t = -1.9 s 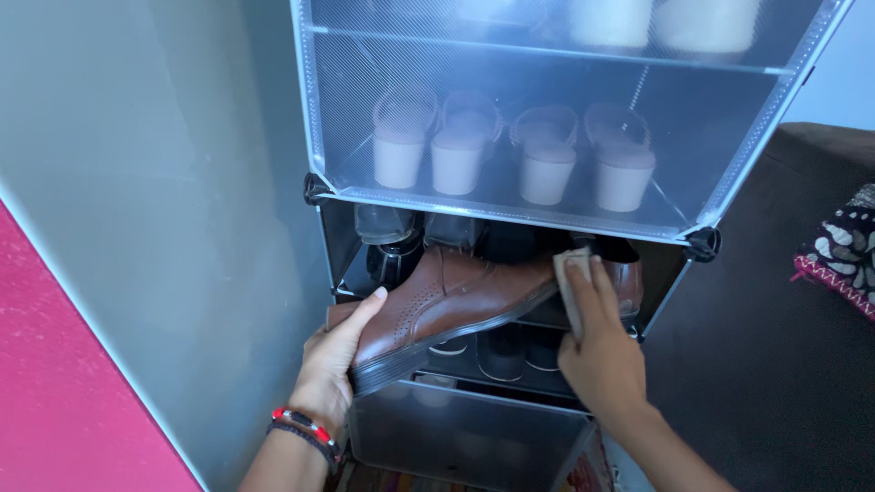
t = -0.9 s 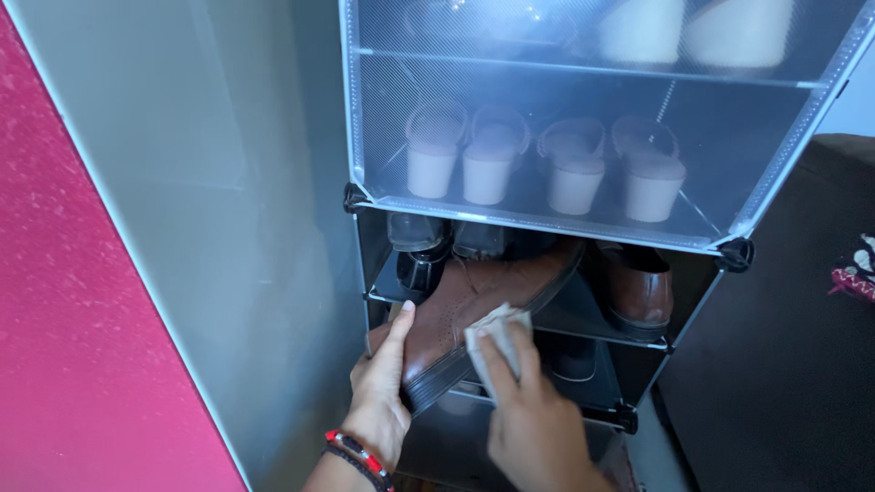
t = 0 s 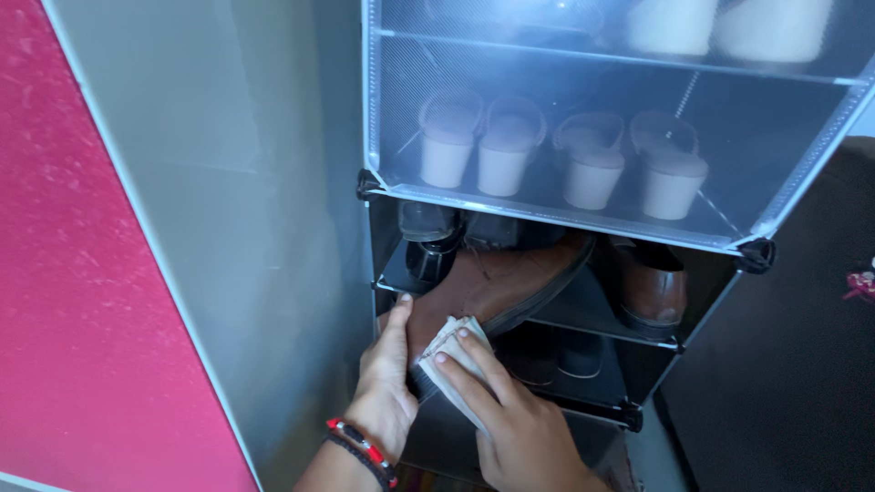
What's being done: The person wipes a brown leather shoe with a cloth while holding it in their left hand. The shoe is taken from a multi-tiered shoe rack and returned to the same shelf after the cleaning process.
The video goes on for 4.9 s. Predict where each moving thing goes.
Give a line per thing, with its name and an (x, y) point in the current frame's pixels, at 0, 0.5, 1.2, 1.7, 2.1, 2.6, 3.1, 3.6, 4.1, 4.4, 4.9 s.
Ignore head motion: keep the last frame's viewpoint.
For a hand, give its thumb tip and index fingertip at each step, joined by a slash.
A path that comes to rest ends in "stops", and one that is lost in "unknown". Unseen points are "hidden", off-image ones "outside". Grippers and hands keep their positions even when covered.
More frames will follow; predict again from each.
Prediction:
brown leather shoe: (483, 297) (482, 302) (486, 301) (484, 303) (482, 312) (493, 328) (489, 324) (490, 330) (491, 332) (491, 326) (495, 312)
folded off-white cloth: (453, 355) (557, 297) (614, 277) (594, 285) (590, 293) (609, 314) (604, 320) (590, 311) (540, 302) (581, 302) (562, 318)
left hand: (406, 294)/(419, 311) (441, 295)/(415, 319) (445, 307)/(404, 309) (439, 312)/(410, 309) (439, 318)/(416, 315) (452, 342)/(407, 306) (444, 358)/(400, 302) (431, 375)/(431, 310) (433, 380)/(455, 333) (432, 369)/(455, 327) (476, 384)/(496, 342)
right hand: (493, 420)/(443, 360) (578, 352)/(551, 288) (621, 337)/(613, 259) (611, 343)/(593, 267) (609, 359)/(586, 278) (617, 363)/(612, 285) (605, 371)/(618, 294) (604, 369)/(585, 285) (590, 370)/(544, 293) (608, 350)/(560, 263) (576, 370)/(556, 276)

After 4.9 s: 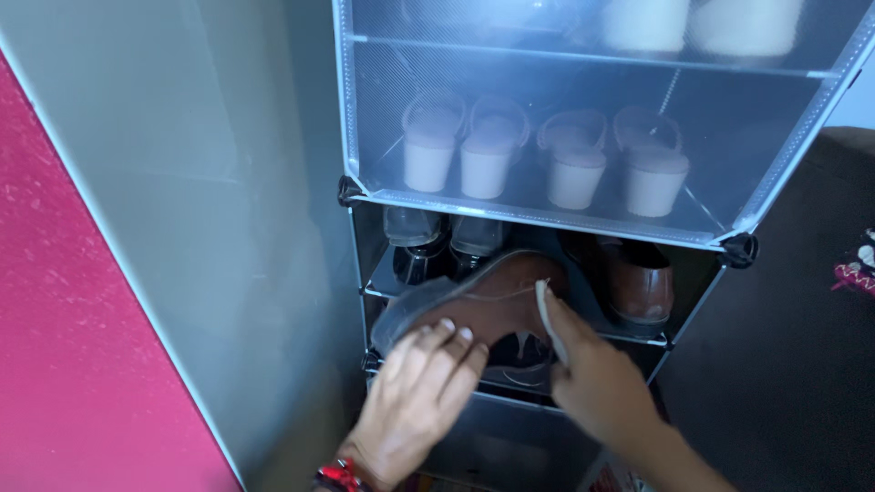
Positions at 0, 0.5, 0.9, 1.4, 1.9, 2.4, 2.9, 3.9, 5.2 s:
brown leather shoe: (479, 312) (481, 319) (483, 319) (479, 311) (477, 310) (478, 321) (470, 330) (461, 331) (452, 329)
folded off-white cloth: (548, 314) (536, 319) (532, 302) (511, 288) (513, 294) (475, 302) (498, 287) (538, 273) (501, 263)
left hand: (462, 385)/(480, 342) (486, 413)/(494, 405) (481, 415)/(493, 396) (480, 393)/(501, 336) (459, 391)/(484, 333) (441, 393)/(475, 364) (437, 390)/(470, 363) (408, 398)/(444, 360) (416, 392)/(446, 350)
right hand: (564, 366)/(541, 272) (559, 372)/(519, 298) (568, 348)/(517, 287) (546, 341)/(496, 284) (553, 343)/(502, 297) (526, 350)/(474, 312) (534, 332)/(496, 292) (572, 307)/(533, 266) (544, 309)/(500, 267)

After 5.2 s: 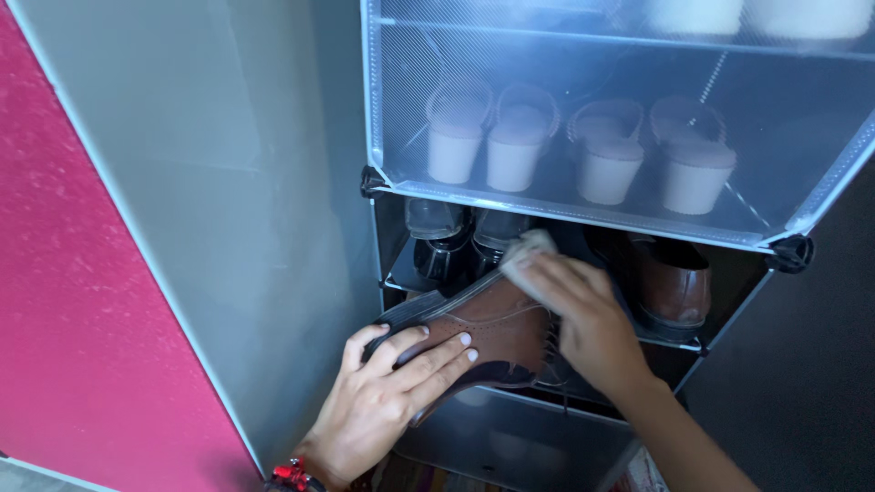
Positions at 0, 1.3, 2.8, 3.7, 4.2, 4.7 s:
brown leather shoe: (479, 329) (488, 318) (484, 315) stops
folded off-white cloth: (529, 262) (551, 300) (559, 307) (566, 292) (551, 275) (580, 266)
left hand: (440, 392)/(472, 351) (426, 380)/(468, 339) stops
right hand: (573, 312)/(528, 267) (576, 344)/(549, 286) (555, 354)/(559, 293) (569, 347)/(561, 292) (577, 323)/(553, 270) (582, 298)/(585, 264)

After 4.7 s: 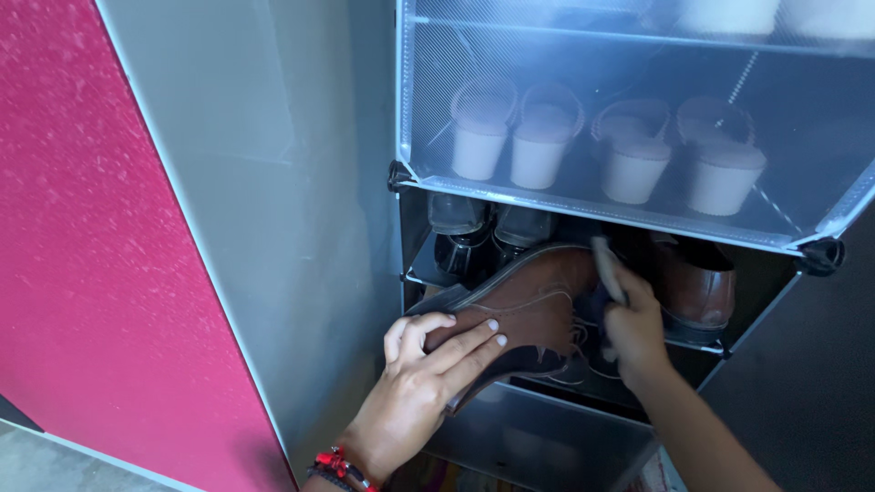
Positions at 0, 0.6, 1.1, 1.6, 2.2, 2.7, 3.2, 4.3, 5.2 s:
brown leather shoe: (509, 312) (513, 308) (506, 311) (503, 307) (519, 318) (524, 319) (515, 330) (548, 302) (571, 329)
folded off-white cloth: (606, 269) (592, 291) (538, 322) (515, 311) (599, 271) (597, 264) (511, 284) (589, 295) (566, 288)
left hand: (459, 377)/(501, 342) (453, 386)/(500, 342) (445, 379)/(473, 327) (457, 390)/(474, 351) (482, 390)/(507, 358) (482, 389)/(508, 349) (478, 392)/(505, 354) (555, 372)/(591, 335) (596, 381)/(618, 373)
right hand: (607, 302)/(610, 267) (589, 324)/(592, 276) (570, 390)/(528, 331) (560, 368)/(502, 324) (622, 310)/(593, 246) (625, 312)/(595, 248) (573, 337)/(495, 296) (639, 376)/(584, 309) (659, 321)/(577, 290)

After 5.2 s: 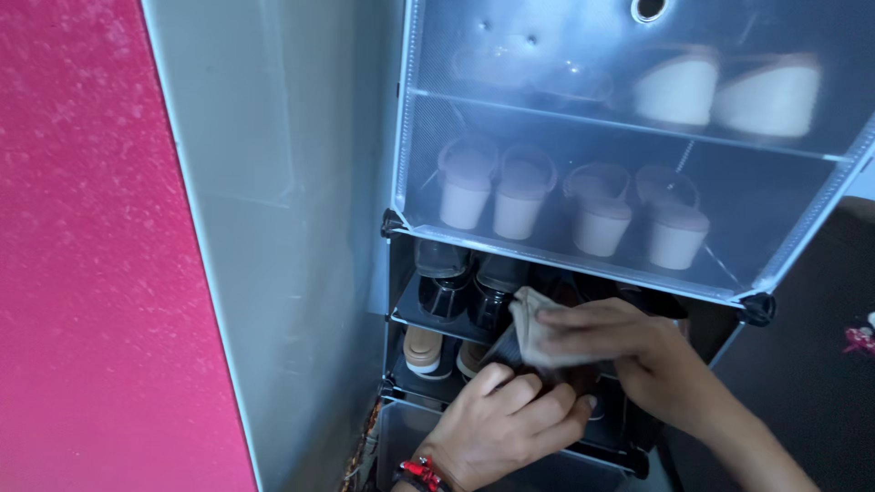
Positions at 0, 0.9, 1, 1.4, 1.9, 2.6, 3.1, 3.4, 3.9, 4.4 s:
brown leather shoe: (544, 366) (552, 366) (553, 356) (552, 374) (552, 365) (547, 358) (546, 354) (545, 348) (539, 340) (524, 335)
folded off-white cloth: (539, 328) (528, 316) (543, 310) (524, 327) (531, 319) (544, 314) (556, 311) (567, 305) (581, 317) (557, 329)
left hand: (566, 414)/(586, 406) (556, 409)/(580, 407) (556, 412)/(583, 406) (552, 410)/(574, 406) (552, 409)/(578, 401) (555, 416)/(581, 408) (556, 409)/(579, 404) (554, 407)/(576, 403) (542, 404)/(571, 390) (522, 404)/(544, 378)
right hand: (620, 360)/(548, 331) (602, 348)/(539, 335) (604, 341)/(542, 317) (584, 358)/(537, 344) (599, 351)/(545, 328) (595, 365)/(538, 327) (602, 358)/(548, 317) (604, 342)/(557, 305) (622, 359)/(570, 311) (602, 375)/(557, 334)

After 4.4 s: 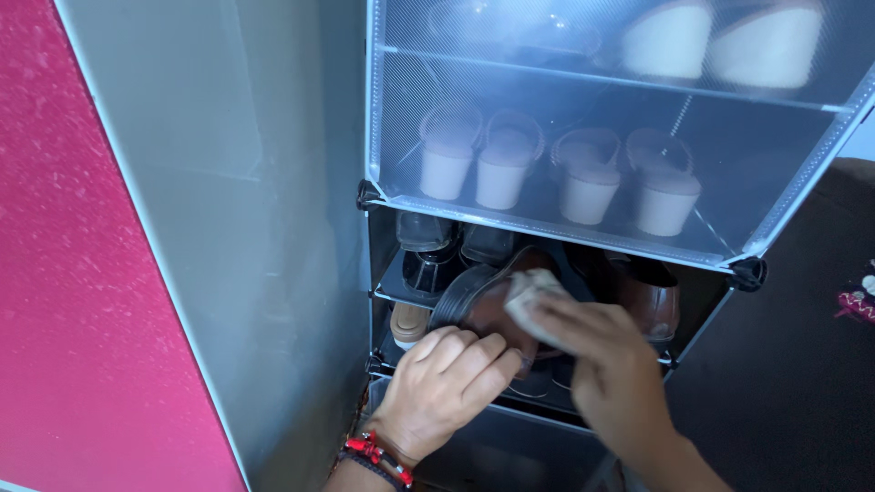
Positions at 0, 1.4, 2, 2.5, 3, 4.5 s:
brown leather shoe: (496, 307) (517, 321) (501, 343) (507, 333) (498, 342) (489, 336)
folded off-white cloth: (535, 301) (566, 273) (500, 309) (575, 302) (559, 312) (562, 307)
left hand: (496, 379)/(516, 352) (520, 362)/(475, 305) (498, 378)/(463, 316) (478, 404)/(450, 307) (442, 407)/(428, 332) (435, 371)/(419, 332)
right hand: (582, 347)/(534, 306) (602, 328)/(568, 268) (555, 354)/(500, 303) (587, 354)/(565, 291) (570, 364)/(554, 299) (578, 347)/(548, 296)

